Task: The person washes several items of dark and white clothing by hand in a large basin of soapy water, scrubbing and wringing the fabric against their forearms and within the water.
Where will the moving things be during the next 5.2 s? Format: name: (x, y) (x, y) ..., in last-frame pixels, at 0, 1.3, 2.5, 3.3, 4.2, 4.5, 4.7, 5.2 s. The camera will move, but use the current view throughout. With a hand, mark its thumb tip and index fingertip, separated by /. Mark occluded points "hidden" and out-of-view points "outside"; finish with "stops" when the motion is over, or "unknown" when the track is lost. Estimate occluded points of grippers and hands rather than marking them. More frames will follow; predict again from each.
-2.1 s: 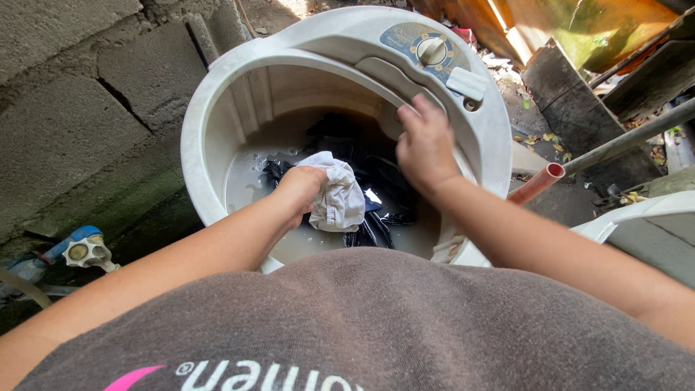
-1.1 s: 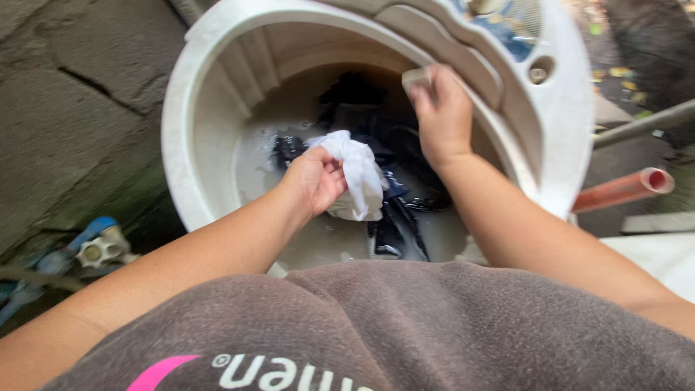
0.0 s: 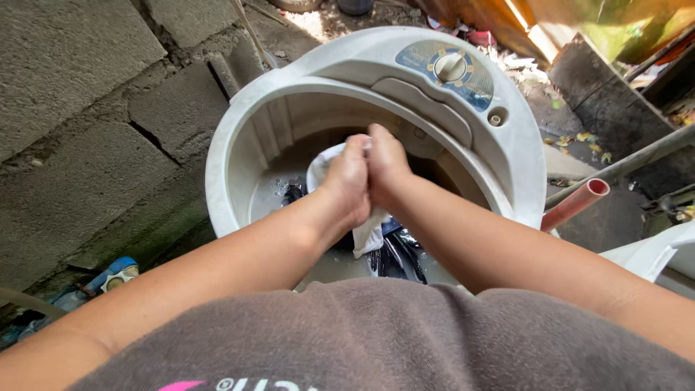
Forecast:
white garment: (345, 193) (381, 203) (330, 195) (329, 153) (354, 191) (361, 176) (364, 229) (379, 214)
left hand: (367, 133)/(382, 143) (363, 120)/(393, 129) (314, 137)/(337, 151) (295, 53)/(324, 84) (354, 96)/(367, 121) (318, 107)/(343, 130) (325, 124)/(352, 131) (389, 149)/(405, 168)
right hand: (372, 132)/(352, 145) (332, 110)/(353, 130) (418, 189)/(418, 201) (338, 134)/(333, 124) (365, 103)/(351, 114) (377, 59)/(360, 71) (293, 126)/(319, 130) (336, 108)/(364, 114)

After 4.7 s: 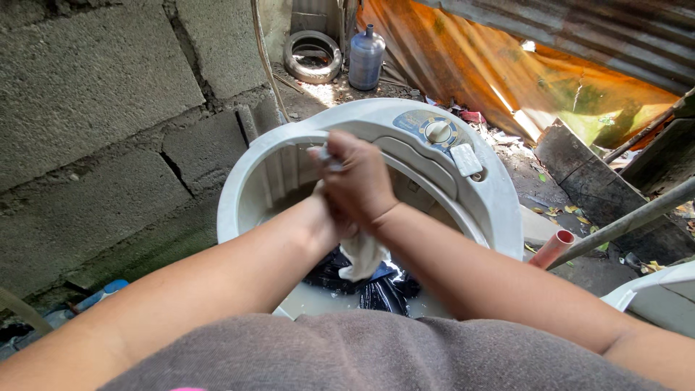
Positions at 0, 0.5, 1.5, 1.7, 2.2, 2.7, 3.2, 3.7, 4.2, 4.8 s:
white garment: (362, 248) (376, 235) (361, 220) (359, 202) (324, 238) (337, 217) (368, 245) (344, 268) (350, 192) (368, 236)
left hand: (338, 158)/(359, 166) (388, 178)/(401, 198) (366, 166)/(385, 178) (342, 128)/(373, 151) (296, 195)/(325, 211) (335, 146)/(349, 164) (324, 152)/(349, 160) (338, 188)/(354, 192) (349, 133)/(357, 136) (368, 195)/(378, 201)
right hand: (313, 153)/(333, 159) (348, 145)/(371, 152) (341, 155)/(347, 160) (373, 158)/(374, 162) (399, 271)/(402, 279) (344, 157)/(342, 154) (329, 150)/(336, 161) (306, 185)/(324, 202) (376, 180)/(363, 182) (327, 160)/(345, 175)

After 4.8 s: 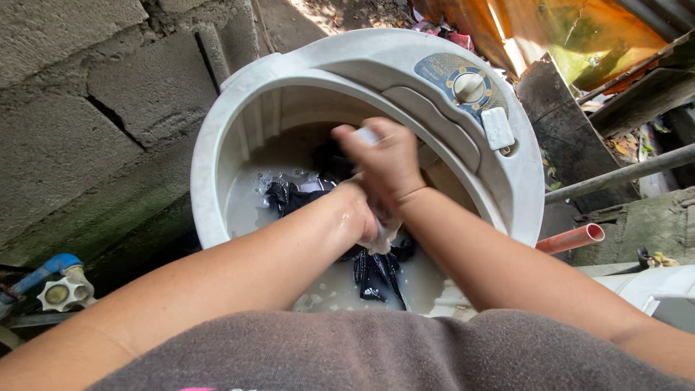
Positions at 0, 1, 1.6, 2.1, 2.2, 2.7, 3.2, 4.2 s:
white garment: (380, 223) (361, 228) (400, 223) (408, 289) (393, 274) (407, 200) (368, 216) (396, 286)
left hand: (371, 161)/(385, 172) (347, 148)/(365, 155) (365, 138)/(387, 151) (351, 161)/(378, 179) (349, 162)/(369, 180) (356, 112)/(395, 135) (376, 144)/(415, 150) (363, 138)/(408, 144)
right hand: (337, 129)/(359, 150) (316, 154)/(337, 167) (393, 141)/(408, 156) (369, 189)/(375, 198) (354, 203)/(369, 208) (458, 132)/(447, 153) (392, 146)/(406, 165) (359, 177)/(380, 186)

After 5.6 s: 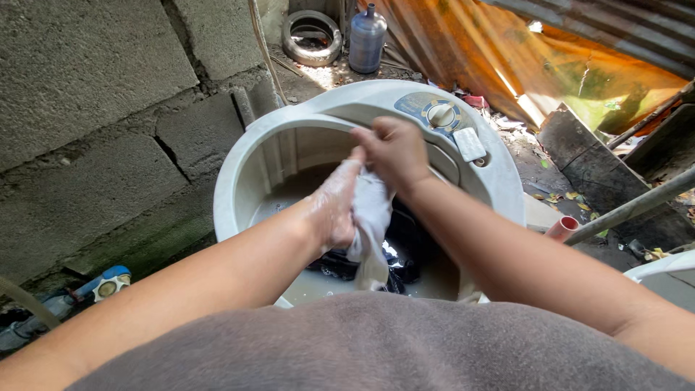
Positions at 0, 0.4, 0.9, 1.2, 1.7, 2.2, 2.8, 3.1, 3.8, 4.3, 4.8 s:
white garment: (370, 217) (367, 125) (373, 229) (389, 250) (387, 98) (372, 161) (352, 243) (432, 192) (321, 196) (325, 194) (352, 179)
left hand: (370, 154)/(399, 182) (326, 40)/(383, 83) (359, 155)/(384, 155) (365, 161)/(383, 163) (372, 20)/(410, 48) (339, 87)/(372, 114) (355, 158)/(374, 175) (362, 165)/(379, 178) (330, 127)/(327, 174) (314, 146)/(321, 151) (298, 101)/(344, 102)
right hand: (349, 130)/(369, 146) (404, 146)/(392, 155) (332, 134)/(345, 142) (355, 146)/(370, 154) (405, 157)/(400, 158) (396, 136)/(391, 138) (322, 156)/(341, 172) (347, 158)/(364, 177) (380, 225)/(389, 232) (345, 156)/(337, 169) (357, 89)/(348, 89)

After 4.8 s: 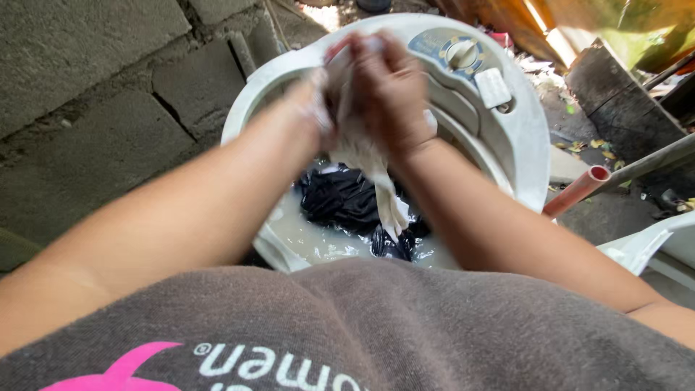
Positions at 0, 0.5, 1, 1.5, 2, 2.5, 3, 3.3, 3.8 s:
white garment: (361, 147) (374, 212) (380, 190) (376, 160) (386, 174) (376, 192) (335, 79) (358, 205) (379, 164)
left hand: (296, 60)/(348, 58) (354, 102)/(399, 118) (349, 133)/(375, 140) (377, 71)/(388, 96) (333, 106)/(355, 100) (388, 145)/(391, 171) outside/(324, 8) (308, 108)/(359, 125) (353, 85)/(401, 120)
right hand: (362, 40)/(352, 41) (333, 107)/(357, 120) (346, 95)/(354, 110) (399, 75)/(385, 84) (314, 84)/(322, 101) (360, 49)/(382, 77) (416, 113)/(406, 99) (321, 134)/(332, 135) (427, 95)/(422, 93)

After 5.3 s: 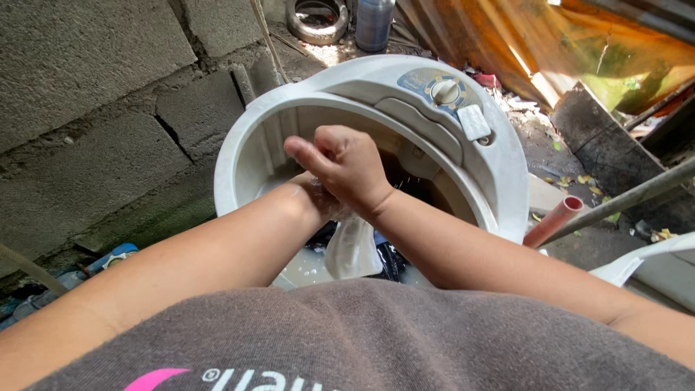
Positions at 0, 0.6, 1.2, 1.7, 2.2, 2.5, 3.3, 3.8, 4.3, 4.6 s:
white garment: (351, 241) (366, 217) (357, 233) (340, 190) (348, 198) (354, 129) (343, 217) (366, 210) (351, 157) (344, 221)
left hand: (339, 137)/(370, 150) (332, 144)/(355, 154) (319, 135)/(336, 146) (314, 123)/(354, 140) (282, 103)/(339, 125) (264, 13)/(348, 56) (308, 114)/(343, 118) (339, 194)/(365, 173) (332, 108)/(356, 128) (324, 124)/(350, 129)
right hand: (311, 144)/(333, 157) (343, 119)/(354, 135) (302, 148)/(318, 160) (453, 98)/(457, 112) (411, 98)/(403, 119) (374, 163)/(372, 155) (301, 161)/(324, 154) (313, 136)/(320, 137) (380, 122)/(386, 115) (291, 142)/(300, 151)

